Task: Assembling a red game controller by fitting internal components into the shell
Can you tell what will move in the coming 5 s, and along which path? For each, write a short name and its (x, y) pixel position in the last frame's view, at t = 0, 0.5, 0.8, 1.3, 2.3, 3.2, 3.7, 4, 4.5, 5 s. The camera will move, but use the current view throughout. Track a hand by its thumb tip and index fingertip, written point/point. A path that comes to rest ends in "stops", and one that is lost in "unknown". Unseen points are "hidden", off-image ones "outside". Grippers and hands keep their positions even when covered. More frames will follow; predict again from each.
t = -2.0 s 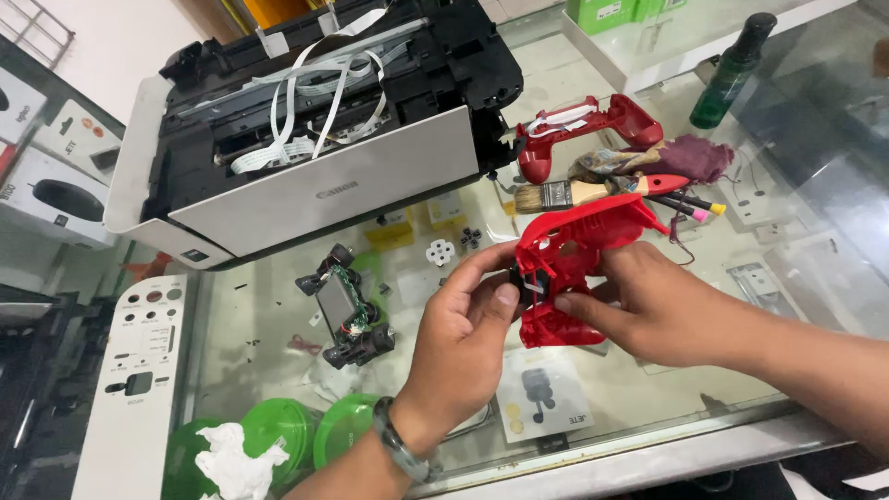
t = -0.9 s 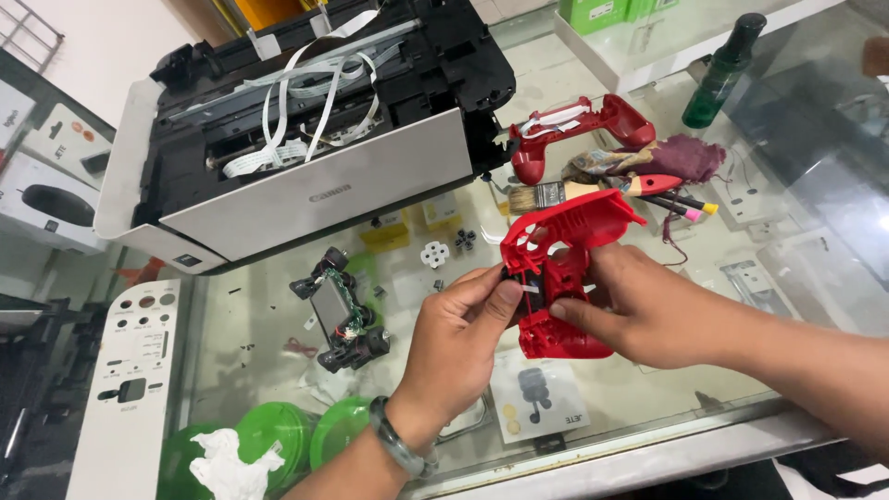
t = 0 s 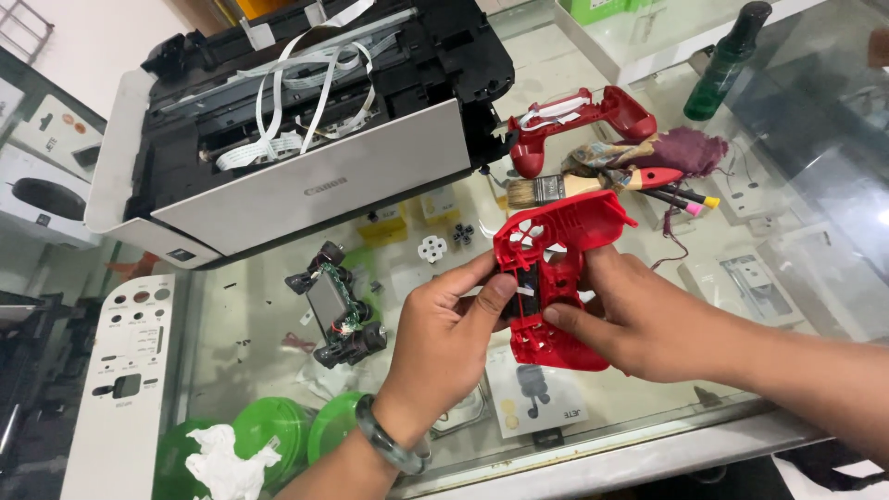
red controller front shell: (551, 281) (549, 281) (541, 286) (532, 277) (550, 264) (534, 272) (528, 296) (529, 304) (520, 262) (534, 296)
black controller touchpad: (526, 290) (522, 294) (514, 298) (504, 291) (517, 276) (497, 253) (509, 269) (519, 280) (515, 243) (531, 267)
left hand: (511, 277)/(521, 246) (514, 286)/(517, 252) (522, 305)/(518, 271) (517, 293)/(513, 265) (507, 293)/(508, 245) (471, 245)/(488, 246) (505, 262)/(512, 255) (519, 272)/(523, 266) (527, 276)/(490, 223) (503, 282)/(500, 251)
right hand: (552, 310)/(557, 284) (549, 312)/(565, 302) (550, 321)/(576, 318) (544, 311)/(568, 312) (544, 294)/(552, 310) (505, 329)/(521, 304) (557, 299)/(527, 229) (542, 297)/(530, 271) (532, 263)/(526, 234) (548, 280)/(522, 255)

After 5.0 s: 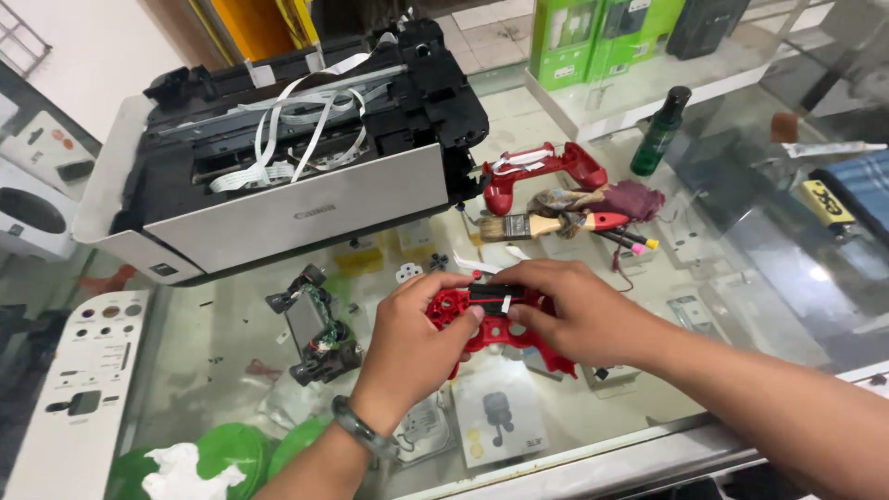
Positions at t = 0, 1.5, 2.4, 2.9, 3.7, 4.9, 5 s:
red controller front shell: (497, 322) (507, 345) (495, 355) (500, 354) (505, 362) (499, 372) (501, 372)
black controller touchpad: (496, 296) (514, 314) (514, 323) (518, 330) (513, 329) (513, 340) (512, 340)
left hand: (470, 309)/(468, 281) (482, 319)/(480, 297) (473, 317)/(473, 293) (479, 324)/(480, 304) (473, 293)/(478, 332) (474, 304)/(448, 339) (471, 302)/(446, 340)
right hand: (510, 308)/(488, 285) (492, 329)/(476, 296) (506, 340)/(486, 314) (509, 344)/(492, 319) (504, 337)/(495, 333) (499, 352)/(506, 353) (498, 352)/(509, 355)

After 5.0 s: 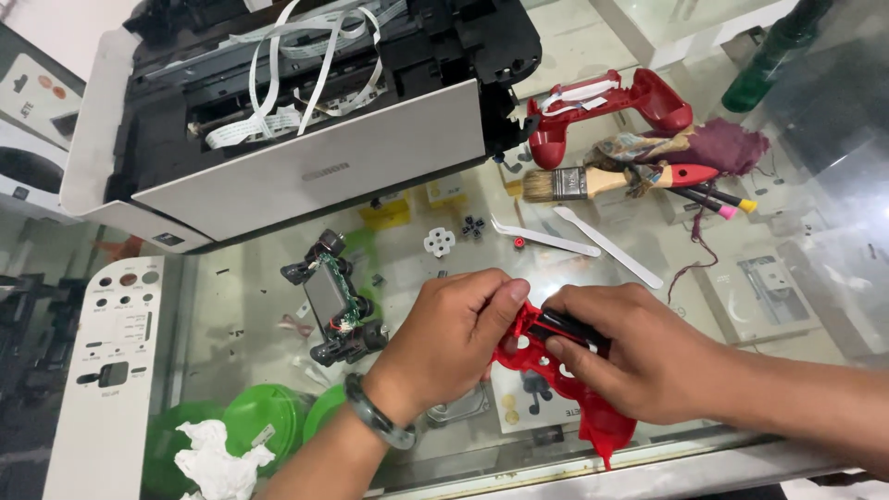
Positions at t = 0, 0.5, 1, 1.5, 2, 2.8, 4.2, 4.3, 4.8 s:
red controller front shell: (556, 367) (566, 383) (568, 376) (565, 365) (569, 367) (574, 368) (579, 386) (581, 383) (572, 376)
black controller touchpad: (569, 329) (579, 337) (575, 327) (569, 313) (554, 319) (579, 323) (597, 339) (597, 337) (579, 332)
left hand: (522, 286)/(489, 328) (536, 294)/(505, 337) (535, 291)/(511, 330) (531, 284)/(510, 329) (528, 279)/(529, 297) (548, 287)/(536, 308) (554, 304)/(540, 326) (552, 305)/(540, 324) (541, 294)/(525, 317)
right hand: (551, 340)/(563, 342) (554, 353)/(578, 363) (560, 340)/(587, 350) (547, 315)/(564, 343) (552, 321)/(589, 344) (555, 335)/(567, 326) (567, 351)/(577, 370) (571, 349)/(600, 366) (548, 354)/(555, 354)

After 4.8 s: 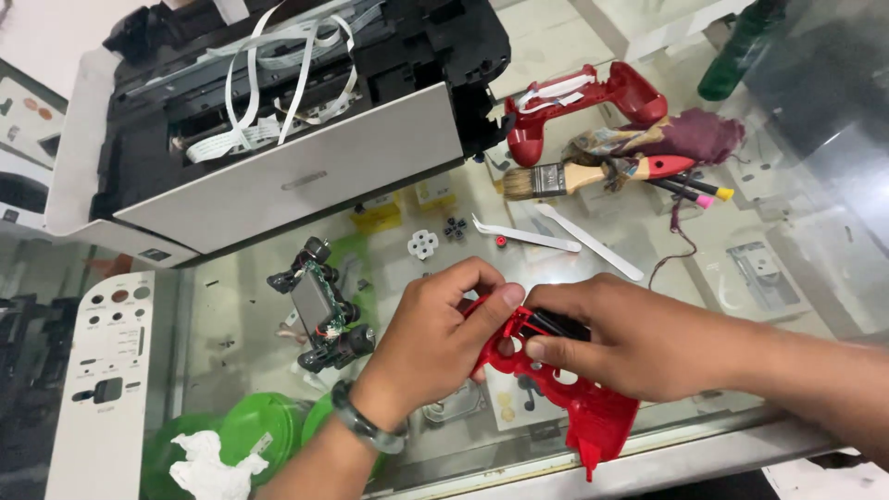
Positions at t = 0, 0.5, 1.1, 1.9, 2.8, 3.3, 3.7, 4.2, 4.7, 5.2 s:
red controller front shell: (553, 369) (501, 295) (512, 231) (508, 262) (524, 219) (513, 264) (524, 237) (529, 242) (532, 251) (534, 248)
black controller touchpad: (558, 326) (516, 284) (529, 237) (543, 281) (545, 198) (489, 242) (490, 239) (488, 248) (497, 243) (499, 236)
left hand: (518, 290)/(505, 314) (467, 316)/(484, 271) (541, 339)/(510, 256) (521, 294)/(504, 237) (342, 299)/(374, 311) (510, 273)/(494, 253) (515, 254)/(495, 226) (505, 248)/(497, 225) (501, 232)/(505, 233) (508, 224)/(496, 219)
right hand: (529, 349)/(538, 349) (551, 299)/(507, 271) (564, 249)/(527, 262) (553, 290)/(539, 303) (580, 237)/(553, 157) (536, 240)/(510, 193) (578, 189)/(550, 166) (577, 203)/(552, 188) (537, 226)/(551, 184) (537, 215)/(556, 193)

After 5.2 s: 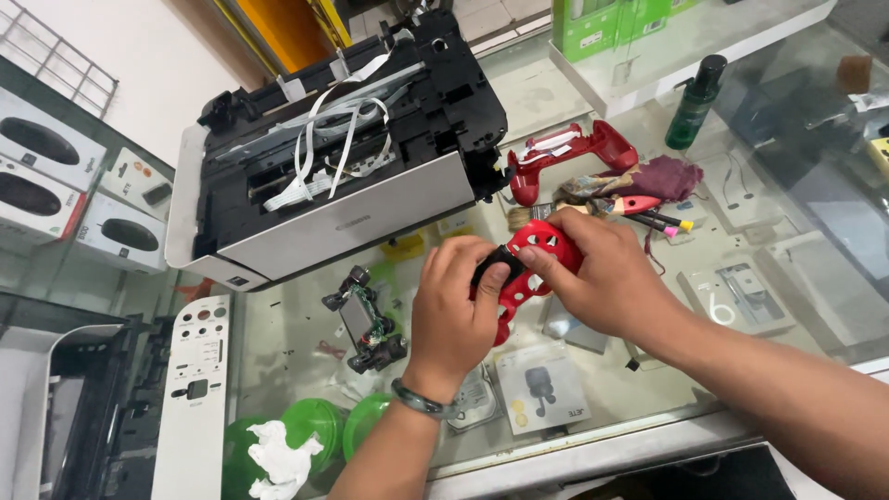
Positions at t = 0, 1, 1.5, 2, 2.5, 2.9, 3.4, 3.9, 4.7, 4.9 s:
red controller front shell: (525, 278) (513, 292) (514, 295) (507, 296) (511, 281) (510, 321) (485, 272) (497, 272) stops
black controller touchpad: (499, 269) (492, 281) (490, 280) (490, 287) (494, 285) (505, 325) (510, 274) (519, 266) stops
left hand: (503, 262)/(496, 258) (487, 267)/(480, 277) (504, 277)/(487, 270) (487, 272)/(481, 274) (506, 303)/(485, 280) (515, 301)/(535, 274) (493, 269)/(480, 249) (510, 281)/(487, 241) (508, 298)/(495, 266) (518, 300)/(504, 266)
right hand: (527, 253)/(542, 236) (526, 262)/(519, 250) (522, 267)/(524, 254) (521, 270)/(520, 264) (536, 253)/(527, 240) (542, 271)/(508, 252) (522, 271)/(529, 292) (536, 252)/(544, 276) (531, 245)/(545, 286) (537, 253)/(547, 286)

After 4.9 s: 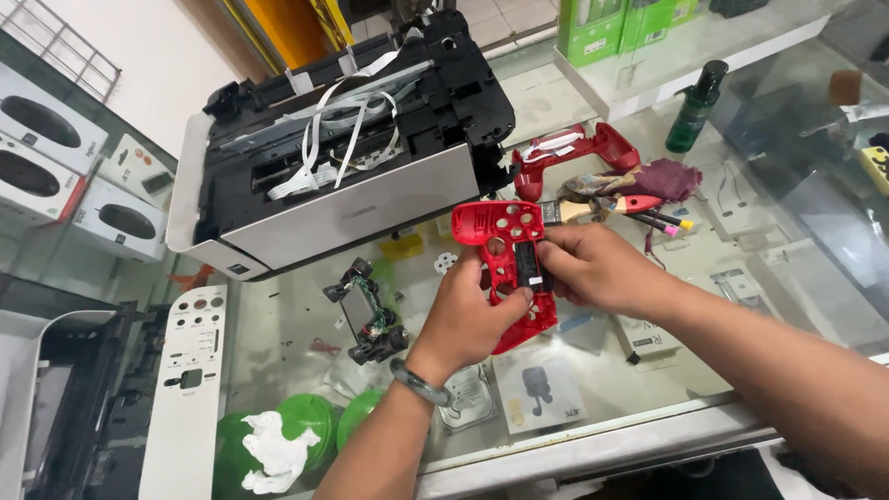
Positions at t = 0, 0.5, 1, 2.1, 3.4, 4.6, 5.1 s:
red controller front shell: (506, 271) (502, 272) (495, 267) (502, 288) (497, 296) stops
black controller touchpad: (528, 265) (524, 265) (519, 251) (524, 272) (517, 286) stops
left hand: (523, 293)/(509, 260) (520, 292)/(510, 268) (517, 278)/(508, 258) (497, 271)/(521, 251) (487, 252)/(495, 262) (495, 250)/(493, 260) (485, 253)/(489, 277)
right hand: (542, 248)/(551, 281) (536, 249)/(548, 275) (530, 244)/(547, 279) (538, 259)/(544, 283) (532, 264)/(518, 256) (529, 272)/(516, 282) (519, 271)/(502, 286)

